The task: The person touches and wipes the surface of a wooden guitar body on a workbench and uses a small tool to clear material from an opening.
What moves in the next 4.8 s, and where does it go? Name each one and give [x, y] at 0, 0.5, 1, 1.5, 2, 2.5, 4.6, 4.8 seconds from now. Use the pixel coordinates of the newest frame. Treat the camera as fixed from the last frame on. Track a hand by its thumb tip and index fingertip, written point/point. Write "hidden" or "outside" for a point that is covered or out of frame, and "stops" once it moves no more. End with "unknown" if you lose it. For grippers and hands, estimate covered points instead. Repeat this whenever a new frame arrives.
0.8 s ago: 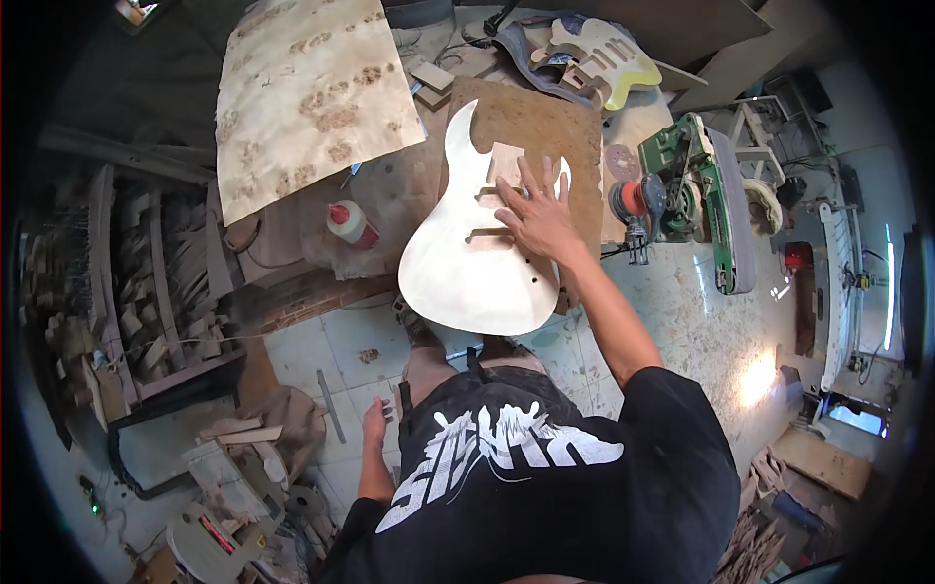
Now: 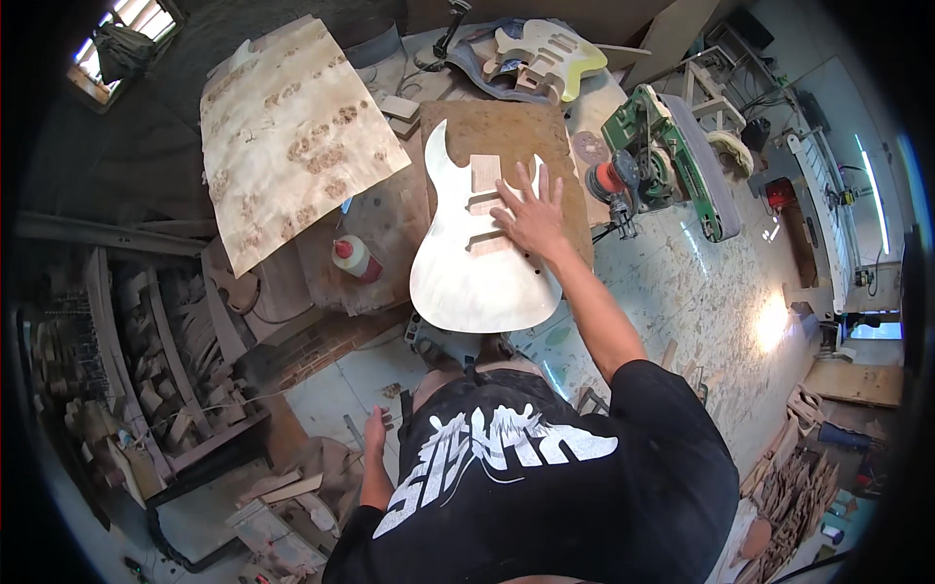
left hand: [374, 404]/[388, 410] [375, 410]/[389, 417] [375, 401]/[389, 408] [373, 405]/[388, 411] [372, 405]/[386, 412] [368, 413]/[383, 419] [363, 380]/[373, 385] [369, 384]/[376, 387]
right hand: [490, 212]/[499, 179] [490, 205]/[514, 175] [484, 212]/[518, 186] [477, 210]/[506, 180] [458, 222]/[478, 188] [468, 190]/[463, 164] [639, 290]/[583, 256] [616, 325]/[605, 276]

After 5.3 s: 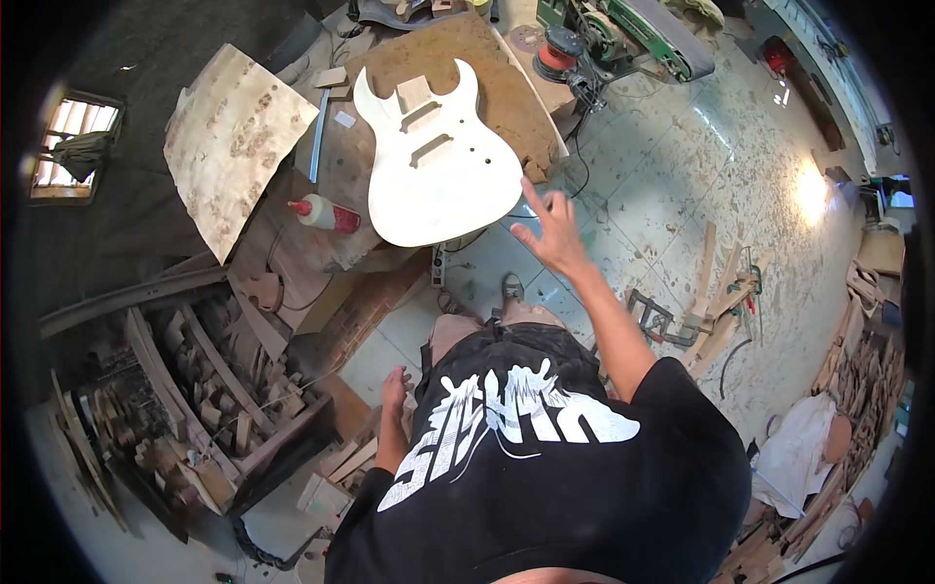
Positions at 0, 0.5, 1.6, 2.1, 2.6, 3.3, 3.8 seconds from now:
left hand: [398, 362]/[404, 364] [369, 352]/[377, 351] [353, 356]/[364, 360] [353, 359]/[365, 366] [356, 368]/[369, 374] [363, 406]/[375, 406] [356, 374]/[365, 371]
right hand: [513, 229]/[524, 183] [502, 223]/[511, 175] [423, 259]/[437, 214] [401, 264]/[406, 220] [363, 315]/[354, 272] [376, 254]/[363, 261] [310, 225]/[315, 167]

